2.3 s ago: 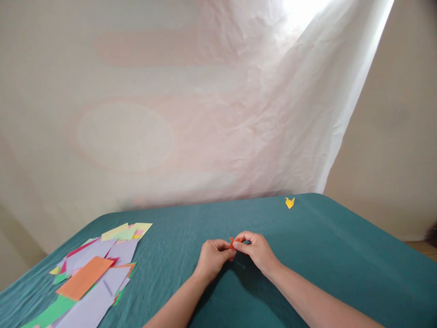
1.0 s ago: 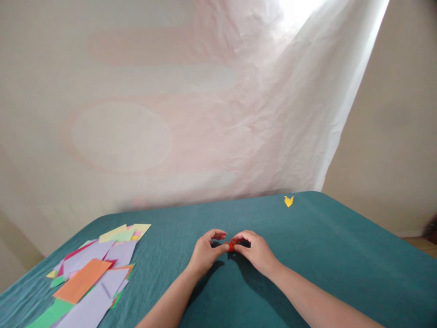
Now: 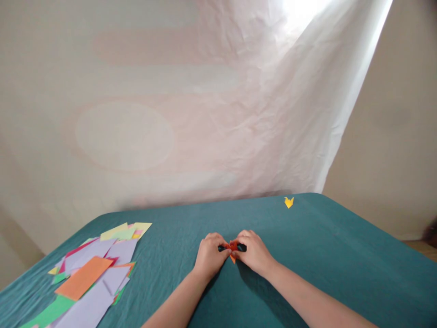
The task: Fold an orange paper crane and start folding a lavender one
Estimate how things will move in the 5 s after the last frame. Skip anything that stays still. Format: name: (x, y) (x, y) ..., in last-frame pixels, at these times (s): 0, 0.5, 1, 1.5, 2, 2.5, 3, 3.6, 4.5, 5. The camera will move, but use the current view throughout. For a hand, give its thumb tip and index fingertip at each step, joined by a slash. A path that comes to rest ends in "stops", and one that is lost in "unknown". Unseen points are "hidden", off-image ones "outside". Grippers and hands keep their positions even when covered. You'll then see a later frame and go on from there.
right hand: (233, 253)/(232, 248) (233, 267)/(229, 243) (234, 251)/(235, 249) (238, 252)/(237, 249) (232, 258)/(231, 246) (233, 255)/(234, 249) (236, 252)/(235, 249) (232, 262)/(230, 245) (235, 254)/(234, 248) (233, 264)/(230, 244)

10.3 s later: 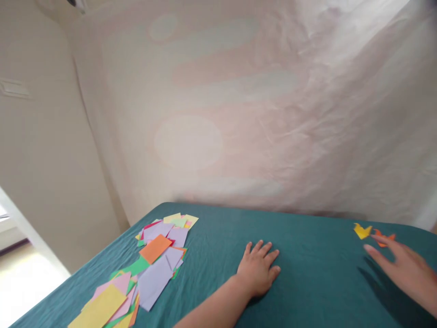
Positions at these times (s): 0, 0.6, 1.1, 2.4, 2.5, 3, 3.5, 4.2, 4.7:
lavender paper square: (178, 237) (178, 237) (184, 234) (310, 308) (308, 306) (313, 322) (311, 299) (306, 306) (301, 301)
left hand: (282, 270)/(281, 253) (191, 222)/(186, 216) (185, 234)/(180, 233) (299, 300)/(289, 306) (294, 294)/(285, 301) (295, 299)/(291, 290) (283, 283)/(284, 280) (290, 308)/(297, 321) (284, 309)/(286, 314)
right hand: (373, 251)/(373, 231) (327, 288)/(318, 265) (328, 287)/(319, 265) (315, 304)/(326, 315) (315, 298)/(326, 312) (314, 305)/(325, 319) (316, 292)/(325, 309) (322, 321)/outside (318, 320)/outside

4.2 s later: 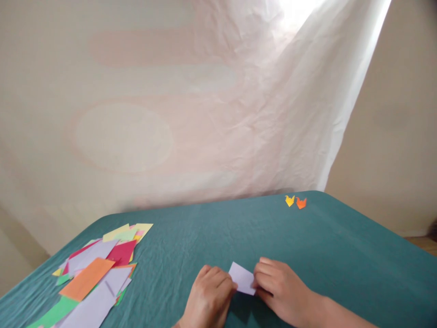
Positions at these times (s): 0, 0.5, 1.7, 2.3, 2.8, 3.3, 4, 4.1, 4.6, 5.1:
lavender paper square: (242, 280) (240, 277) (241, 280) (239, 278) (239, 278) (239, 280) (239, 278) (238, 278) (242, 277) (233, 243)
left hand: (231, 286)/(237, 296) (229, 290)/(231, 293) (227, 285)/(227, 294) (225, 284)/(227, 292) (225, 283)/(227, 290) (223, 285)/(225, 290) (227, 290)/(227, 287) (231, 289)/(229, 272) (238, 287)/(237, 282) (237, 238)/(237, 246)
right hand: (256, 286)/(258, 294) (255, 286)/(260, 292) (256, 275)/(262, 283) (256, 276)/(261, 282) (255, 275)/(262, 281) (255, 276)/(261, 282) (251, 281)/(252, 276) (252, 283)/(253, 277) (254, 286)/(251, 278) (241, 238)/(237, 237)

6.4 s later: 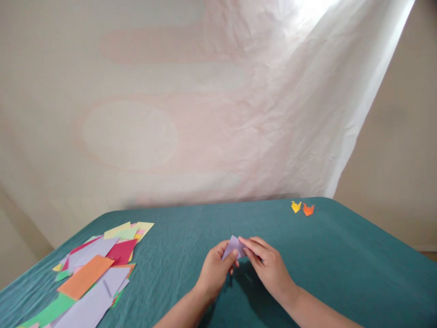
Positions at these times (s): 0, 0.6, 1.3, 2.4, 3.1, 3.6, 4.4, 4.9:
lavender paper square: (234, 248) (235, 248) (241, 261) (229, 279) (238, 282) (241, 281) (239, 280) (253, 282)
left hand: (241, 249)/(241, 250) (237, 244)/(241, 249) (240, 255)/(241, 269) (227, 268)/(231, 266) (233, 279)/(244, 279) (237, 297)/(244, 280) (214, 301)/(225, 256) (239, 286)/(255, 271)
right hand: (248, 249)/(238, 240) (247, 250)/(237, 239) (246, 251)/(244, 257) (242, 293)/(235, 294) (238, 311)/(228, 290) (262, 308)/(248, 296) (287, 292)/(265, 284) (280, 295)/(258, 270)

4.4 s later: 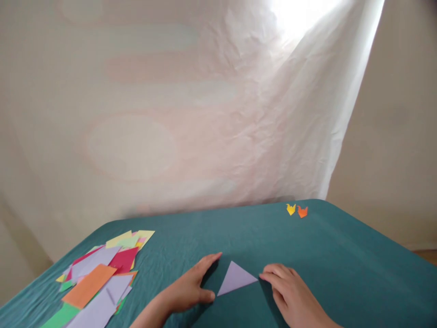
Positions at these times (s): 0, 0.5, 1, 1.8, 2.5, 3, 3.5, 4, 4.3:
lavender paper square: (236, 278) (248, 278) (244, 296) (242, 289) stops
left hand: (212, 298)/(223, 256) (235, 283)/(249, 268) (232, 297)/(241, 305) (227, 306)/(229, 307) (223, 294)/(224, 299) (223, 293)/(223, 299) (228, 301)/(226, 301) (221, 309)/(225, 307) (222, 312)/(225, 308)
right hand: (278, 287)/(259, 280) (272, 289)/(252, 268) (261, 289)/(255, 296) (257, 294)/(260, 300) (256, 284)/(258, 289) (256, 283)/(259, 290) (253, 290)/(256, 292) (251, 301)/(251, 298) (255, 302)/(253, 298)

